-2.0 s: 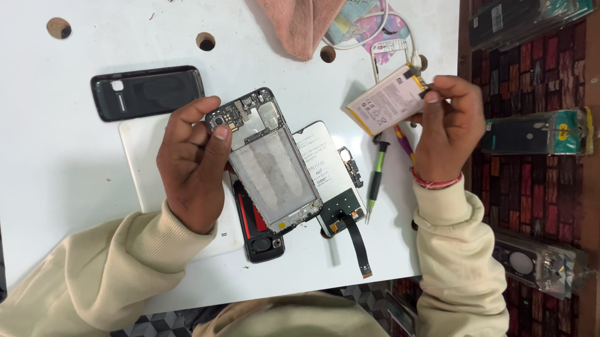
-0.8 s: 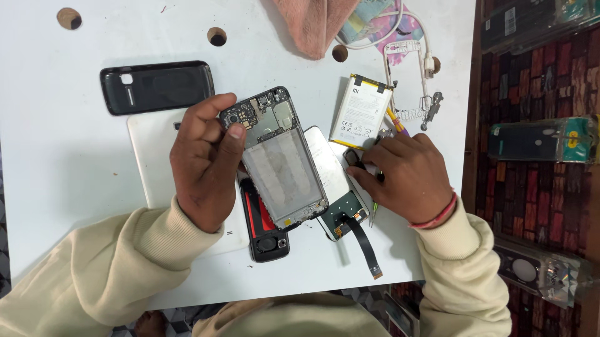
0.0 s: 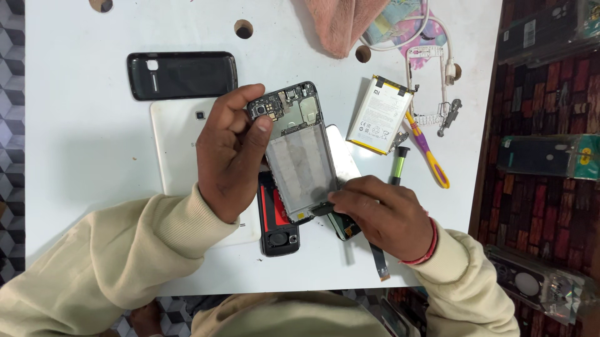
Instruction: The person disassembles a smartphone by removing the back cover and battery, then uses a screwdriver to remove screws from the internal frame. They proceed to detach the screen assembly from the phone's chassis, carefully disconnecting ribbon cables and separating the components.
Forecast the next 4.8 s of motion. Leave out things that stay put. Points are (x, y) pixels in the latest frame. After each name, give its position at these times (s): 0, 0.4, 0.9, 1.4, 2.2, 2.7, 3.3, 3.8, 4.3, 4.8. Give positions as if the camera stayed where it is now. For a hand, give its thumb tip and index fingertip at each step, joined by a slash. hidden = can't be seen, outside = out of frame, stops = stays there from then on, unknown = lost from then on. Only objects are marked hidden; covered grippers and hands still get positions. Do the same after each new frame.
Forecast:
opened smartphone chassis: (293, 153) (293, 152) (295, 151) (295, 150) (300, 155) (351, 130) (355, 134) (343, 129) (308, 160) (301, 147)
black bottom speaker cover: (324, 208) (330, 205) (312, 215) (313, 213) (318, 219) (331, 194) (327, 196) (324, 197) (318, 228) (320, 221)
left hand: (265, 120)/(260, 92) (263, 118)/(258, 90) (265, 117)/(260, 88) (265, 118)/(260, 90) (270, 118)/(264, 88) (320, 200)/(322, 158) (324, 208)/(316, 128) (320, 201)/(297, 112) (309, 168)/(303, 125) (303, 161)/(272, 93)
right hand: (342, 208)/(333, 196) (339, 219)/(335, 190) (323, 225)/(318, 204) (325, 224)/(318, 202) (337, 217)/(342, 148) (347, 194)/(358, 138) (344, 193)/(351, 155) (334, 204)/(345, 146) (332, 211)/(326, 180) (334, 202)/(346, 147)

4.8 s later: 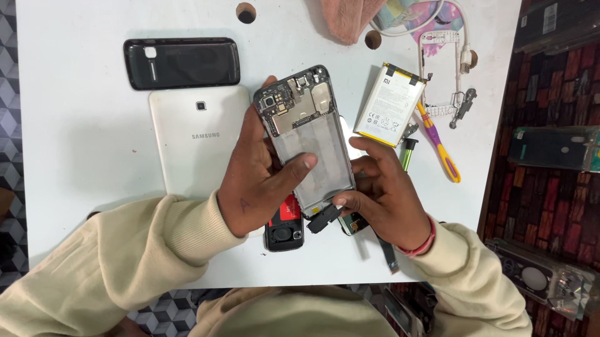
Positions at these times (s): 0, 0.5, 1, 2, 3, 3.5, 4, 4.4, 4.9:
opened smartphone chassis: (306, 142) (302, 145) (306, 149) (305, 146) (304, 146) (303, 144) (344, 136) (343, 133) (322, 151)
black bottom speaker cover: (324, 218) (321, 226) (318, 213) (316, 213) (313, 213) (324, 210) (336, 202) (337, 198) (317, 217)
left hand: (308, 158)/(275, 85) (299, 152)/(257, 77) (303, 156)/(263, 78) (303, 155)/(263, 77) (302, 153)/(261, 76) (304, 154)/(259, 73) (327, 217)/(291, 112) (320, 203)/(288, 110) (307, 175)/(269, 88)
right hand: (339, 199)/(352, 141) (338, 208)/(326, 199) (340, 205)/(330, 198) (322, 219)/(323, 198) (321, 218)/(320, 199) (333, 218)/(355, 151) (347, 201)/(349, 166) (353, 191)/(351, 165) (369, 181)/(365, 180)

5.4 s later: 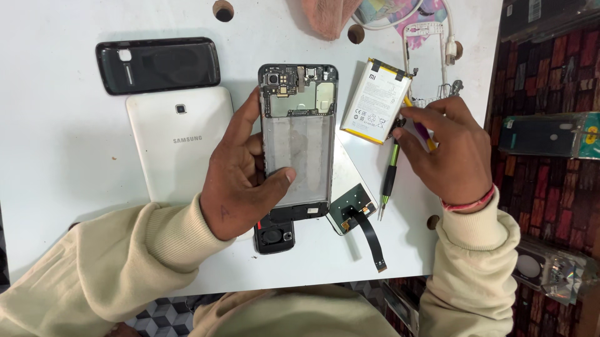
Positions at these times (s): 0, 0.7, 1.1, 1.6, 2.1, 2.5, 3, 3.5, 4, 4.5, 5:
opened smartphone chassis: (298, 142) (291, 137) (288, 132) (288, 132) (288, 133) (286, 133) (286, 133) (286, 132) (308, 153) (317, 167) (293, 128)
black bottom speaker cover: (299, 212) (304, 205) (304, 196) (303, 190) (300, 188) (298, 188) (299, 189) (303, 185) (329, 202) (335, 216) (311, 197)
small charging circuit board: (398, 122) (392, 139) (387, 145) (347, 194) (345, 191) (346, 194) (356, 209) (334, 208) (350, 225) (354, 239) hidden
left hand: (289, 172)/(261, 84) (282, 160)/(232, 73) (275, 155)/(229, 75) (279, 148)/(290, 117) (277, 147)/(287, 113) (276, 144)/(279, 101) (275, 148)/(279, 103) (278, 142)/(280, 100) (290, 167)/(303, 138) (292, 176)/(311, 161) (283, 162)/(298, 117)
right hand: (398, 132)/(407, 110) (399, 146)/(403, 134) (394, 156)/(399, 138) (358, 202)/(352, 183) (356, 202)/(350, 182) (357, 210)/(350, 181) (355, 211)/(358, 201) (345, 202)/(333, 195) (346, 209)/(348, 203) (350, 225)/(355, 218) (340, 211)/(336, 203)

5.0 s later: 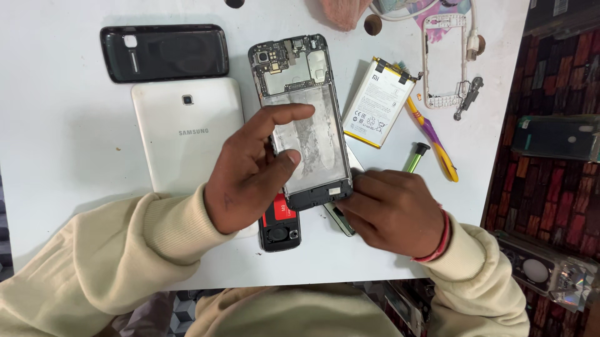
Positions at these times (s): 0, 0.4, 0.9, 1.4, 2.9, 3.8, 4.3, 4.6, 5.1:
opened smartphone chassis: (302, 124) (308, 121) (315, 126) (317, 127) (315, 123) (310, 123) (307, 119) (301, 114) (286, 100)
black bottom speaker cover: (319, 195) (317, 195) (316, 199) (317, 199) (323, 190) (318, 196) (395, 163) (378, 154) (367, 149)
left hand: (291, 158)/(308, 112) (300, 161)/(288, 83) (303, 167)/(292, 90) (303, 166)/(289, 93) (302, 168)/(284, 95) (298, 166)/(298, 94) (293, 163)/(292, 92) (294, 153)/(286, 82) (285, 143)/(269, 79)
right hand: (346, 210)/(343, 202) (332, 209)/(335, 176) (324, 206)/(327, 187) (326, 204)/(333, 187) (328, 201)/(354, 178) (330, 201)/(328, 183) (397, 171)/(397, 161) (383, 157)/(385, 141) (362, 188)/(343, 173)

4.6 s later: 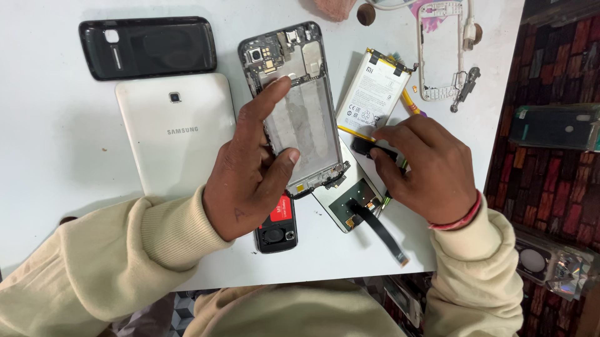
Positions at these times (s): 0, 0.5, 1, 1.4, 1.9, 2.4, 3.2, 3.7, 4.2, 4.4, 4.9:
opened smartphone chassis: (293, 110) (277, 97) (277, 98) (281, 98) (282, 100) (280, 101) (287, 105) (286, 105) stops
black bottom speaker cover: (373, 151) (357, 146) stops
small charging circuit board: hidden (335, 183) (342, 187) (348, 185) (352, 170) (340, 172) (367, 160) (339, 167) (332, 167) (329, 171) (326, 174)
left hand: (287, 152)/(277, 78) (277, 141)/(259, 76) (276, 142)/(259, 77) (280, 144)/(262, 80) (282, 144)/(266, 86) (281, 146)/(269, 82) (284, 149)/(276, 84) (284, 148)/(276, 84) (281, 149)/(273, 83) stops
right hand: (378, 152)/(381, 136) (358, 184)/(339, 170) (362, 183)/(349, 178) (364, 186)/(355, 180) (362, 177)/(352, 157) (362, 181)/(345, 169) (370, 165)/(361, 154) (366, 170)/(346, 162) (356, 176)/(347, 170) (354, 173)/(344, 164) (346, 180)/(340, 172)

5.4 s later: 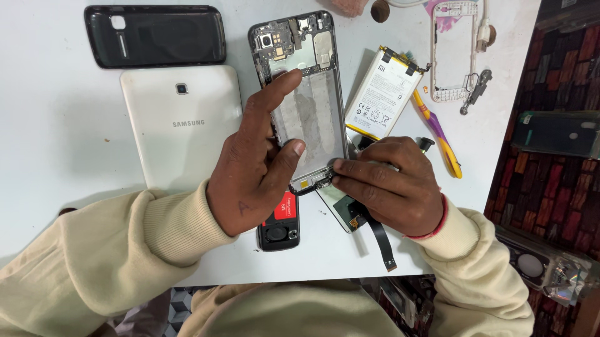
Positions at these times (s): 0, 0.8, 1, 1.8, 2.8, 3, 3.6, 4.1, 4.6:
opened smartphone chassis: (302, 102) (297, 103) (295, 101) (316, 107) (299, 98) (301, 96) (302, 99) (313, 106) (319, 109)
black bottom speaker cover: (367, 143) (367, 143) (367, 143) (367, 143) (367, 143) (388, 148) (381, 171) (322, 186) (318, 187)
small charging circuit board: (327, 177) (321, 178) (320, 178) (334, 184) (342, 170) (344, 169) (340, 173) hidden hidden
left hand: (289, 145)/(286, 72) (286, 144)/(282, 73) (287, 144)/(279, 76) (301, 155)/(290, 88) (300, 143)/(248, 50) (301, 147)/(240, 54) (305, 147)/(246, 51) (312, 151)/(268, 54) (308, 149)/(269, 55)
right hand: (343, 187)/(335, 175) (341, 190)/(328, 176) (341, 189)/(331, 177) (349, 184)/(365, 125) (429, 153)/(423, 145) (399, 161)/(401, 146) (384, 177)/(389, 165) (336, 191)/(332, 185) (337, 201)/(326, 186)

